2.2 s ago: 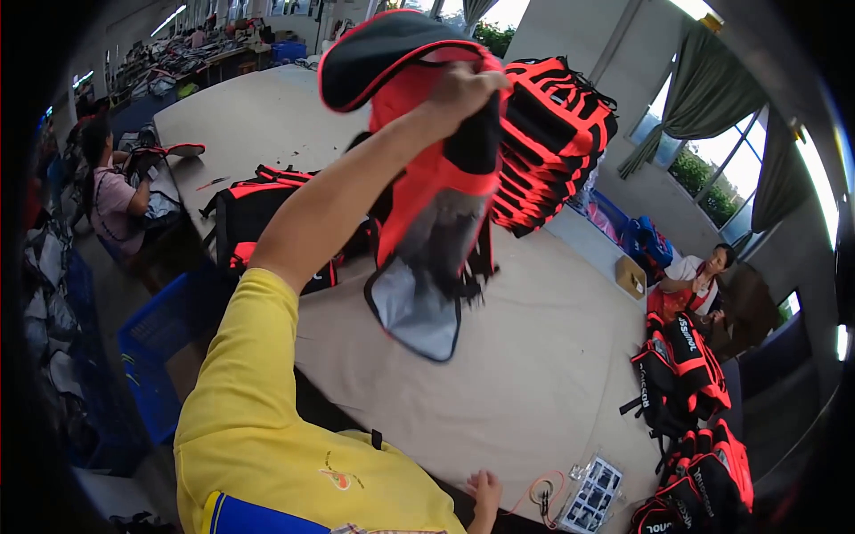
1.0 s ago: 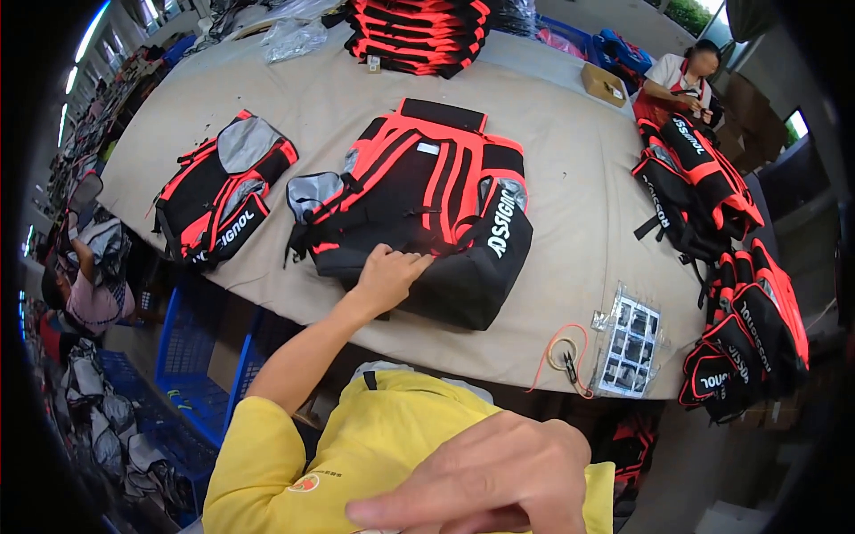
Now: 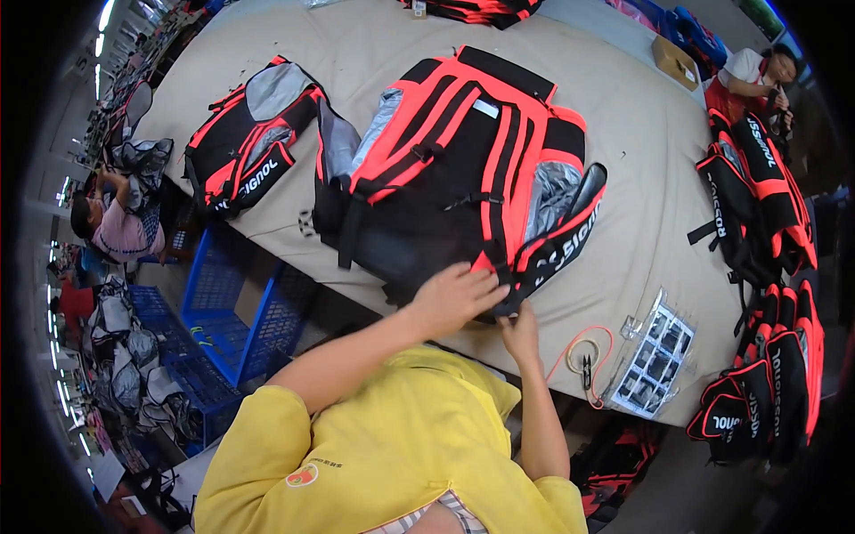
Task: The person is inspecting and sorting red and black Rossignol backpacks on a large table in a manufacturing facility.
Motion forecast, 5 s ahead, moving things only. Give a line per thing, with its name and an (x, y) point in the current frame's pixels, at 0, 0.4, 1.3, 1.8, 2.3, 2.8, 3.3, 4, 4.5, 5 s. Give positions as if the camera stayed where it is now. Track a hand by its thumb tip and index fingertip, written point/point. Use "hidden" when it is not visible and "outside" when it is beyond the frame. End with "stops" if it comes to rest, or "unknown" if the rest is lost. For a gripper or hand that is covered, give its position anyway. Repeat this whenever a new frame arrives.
red and black Rossignol backpack: (454, 180) (474, 176) (455, 159) (436, 176) (425, 188) (418, 173) (449, 186) (449, 191) (429, 181) (443, 174)
left hand: (477, 302)/(503, 285) (476, 286)/(502, 277) (453, 223)/(447, 189) (397, 213)/(381, 193) (424, 302)/(427, 264) (354, 191)/(348, 175) (394, 172)/(392, 158) (427, 225)/(447, 191) (330, 214)/(328, 206) (333, 205)/(331, 202)
right hand: (491, 311)/(496, 299) (466, 301)/(461, 288) (499, 241)/(510, 215) (462, 257)/(484, 228) (473, 230)/(493, 217) (435, 240)/(452, 218) (437, 244)/(452, 226) (432, 245)/(455, 232) (443, 242)/(462, 228) (435, 240)/(454, 226)

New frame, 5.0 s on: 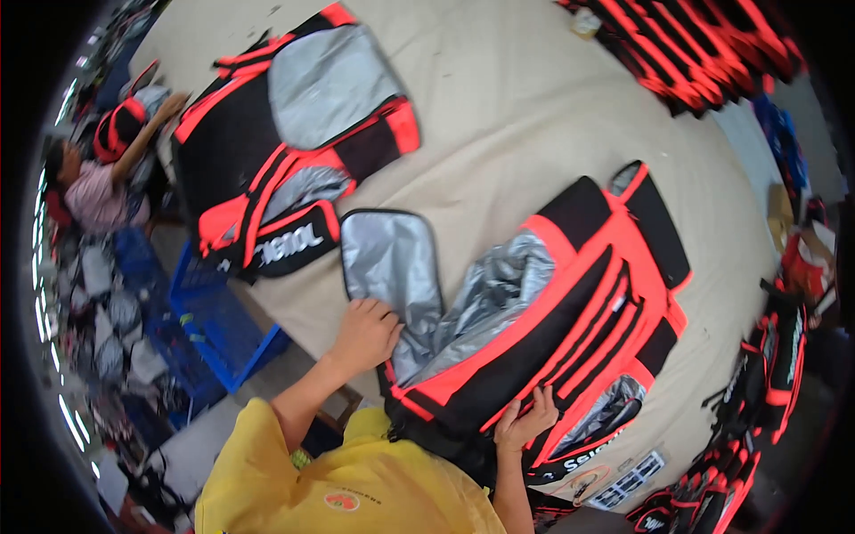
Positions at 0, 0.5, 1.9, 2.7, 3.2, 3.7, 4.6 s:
red and black Rossignol backpack: (548, 334) (563, 336) (564, 323) (550, 343) (541, 339) (560, 336) (553, 328)
left hand: (395, 328)/(391, 318) (578, 262)/(584, 224) (536, 258)/(545, 217) (530, 251)/(546, 216) (540, 258)/(552, 220) (536, 385)/(535, 326) (553, 248)/(552, 255)
right hand: (514, 400)/(536, 388) (501, 398)/(524, 388) (660, 303)/(670, 291) (574, 385)/(575, 385) (684, 294)/(684, 292) (537, 418)/(582, 408) (638, 326)/(622, 299)

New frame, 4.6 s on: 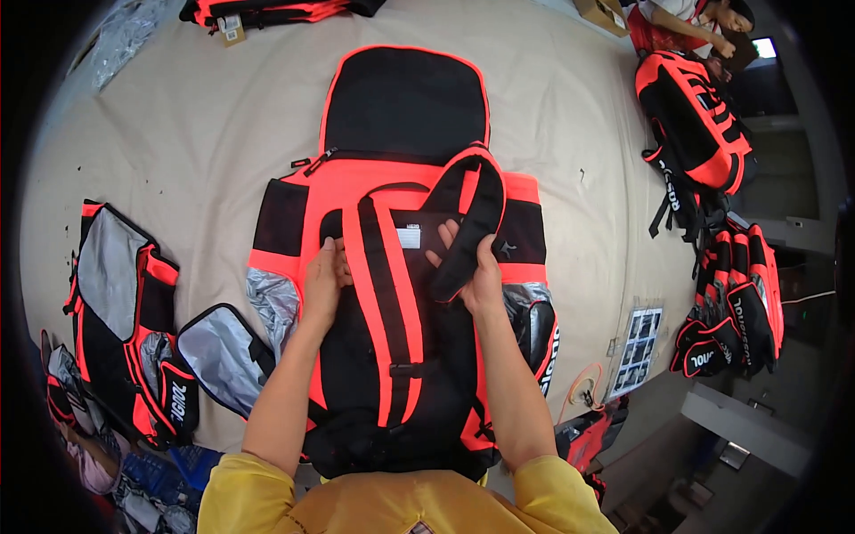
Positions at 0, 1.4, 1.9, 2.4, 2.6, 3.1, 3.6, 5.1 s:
red and black Rossignol backpack: (398, 307) (381, 332) (388, 403) (392, 501) (389, 468) (368, 473) (358, 467) (499, 488)
left hand: (332, 243)/(350, 243) (320, 260)/(341, 233) (419, 413)/(424, 394) (470, 309)/(469, 288) (458, 235)/(448, 222) (461, 216)/(450, 199) (420, 242)/(406, 223) (279, 492)/(264, 460)
right hand: (498, 235)/(465, 220) (500, 239)/(465, 231) (435, 406)/(435, 375) (384, 472)/(385, 447) (371, 468)/(368, 435) (346, 472)/(350, 446) (429, 500)/(427, 491) (470, 465)/(484, 447)

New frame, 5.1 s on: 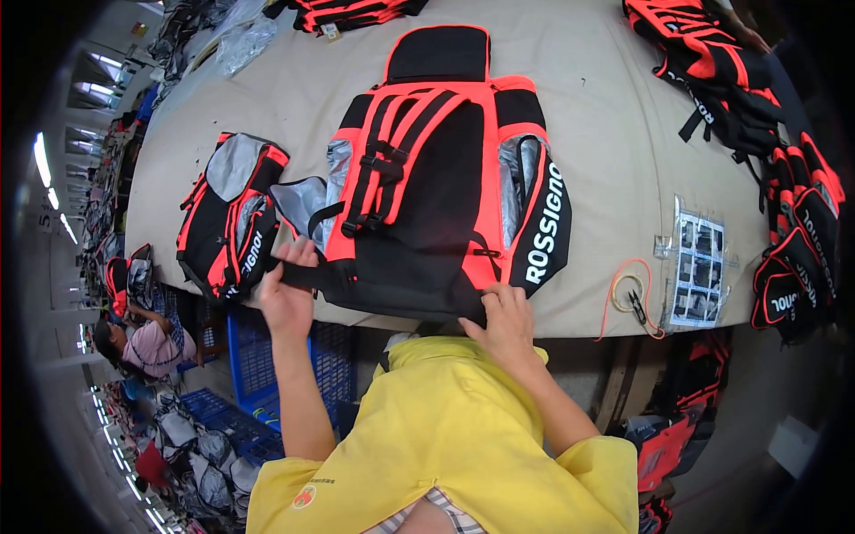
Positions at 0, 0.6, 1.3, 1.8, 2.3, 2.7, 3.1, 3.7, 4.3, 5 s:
red and black Rossignol backpack: (425, 194) (484, 252) (459, 267) (391, 254) (426, 211) (425, 200) (419, 178) (473, 151) (528, 79) (512, 94)
left hand: (285, 261)/(290, 242) (500, 354)/(532, 314) (401, 525)/(432, 406) unknown
right hand: (470, 317)/(488, 297) (597, 303)/(505, 301) (523, 320)/(523, 307) (498, 244)/(506, 238) (472, 394)/(460, 385) outside (489, 279)/(482, 222) (633, 288)/(643, 292) (626, 262)/(637, 228) (583, 265)/(597, 270)

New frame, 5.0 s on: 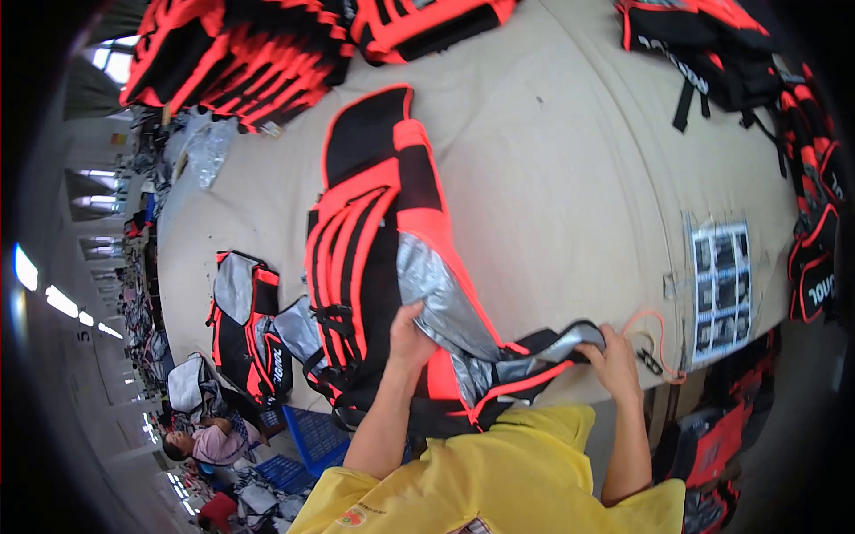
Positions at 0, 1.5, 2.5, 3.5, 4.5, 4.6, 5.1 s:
red and black Rossignol backpack: (387, 287) (393, 318) (387, 312) (384, 318) (353, 330) (364, 324) (387, 309)
left hand: (417, 306)/(436, 284) (455, 410)/(475, 399) (456, 420)/(471, 408) (425, 438)/(433, 427) (379, 427)/(374, 413) (378, 416)/(372, 398) (363, 370)/(369, 357)
right hand: (576, 346)/(596, 342) (644, 269)/(672, 248) (579, 365)/(591, 349) (632, 370)/(620, 371) (537, 404)/(537, 398) (524, 406)/(527, 402) (507, 416)/(513, 413)

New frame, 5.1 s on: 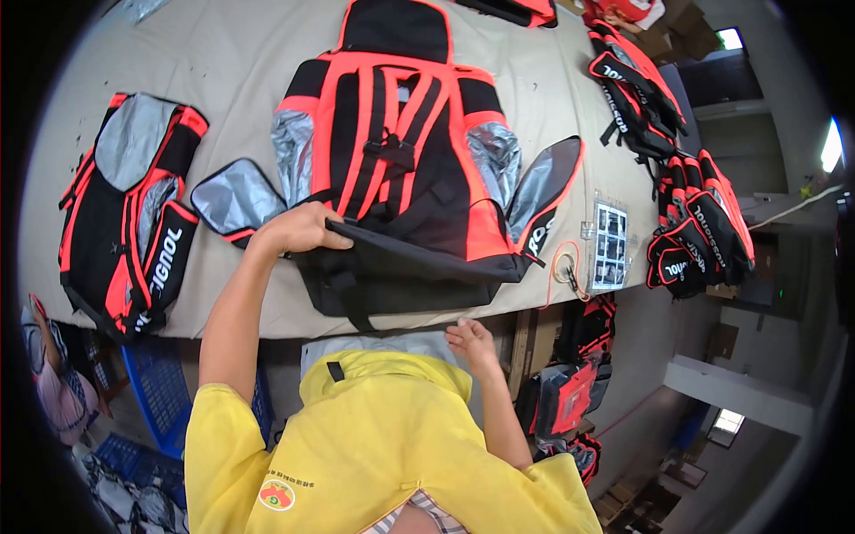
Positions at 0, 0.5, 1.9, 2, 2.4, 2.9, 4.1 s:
red and black Rossignol backpack: (401, 174) (397, 184) (330, 150) (332, 146) (379, 122) (382, 125) (373, 156)
left hand: (346, 245)/(341, 235) (343, 225)/(339, 222) (251, 294)/(214, 261) (251, 256)/(243, 212) (297, 129)/(283, 135) (270, 158)/(266, 160) (284, 286)/(289, 248)
right hand: (460, 320)/(456, 322) (449, 293)/(437, 291) (480, 282)/(493, 235) (484, 245)/(486, 208) (504, 119)/(500, 125) (447, 137)/(437, 160) (473, 275)/(492, 242)

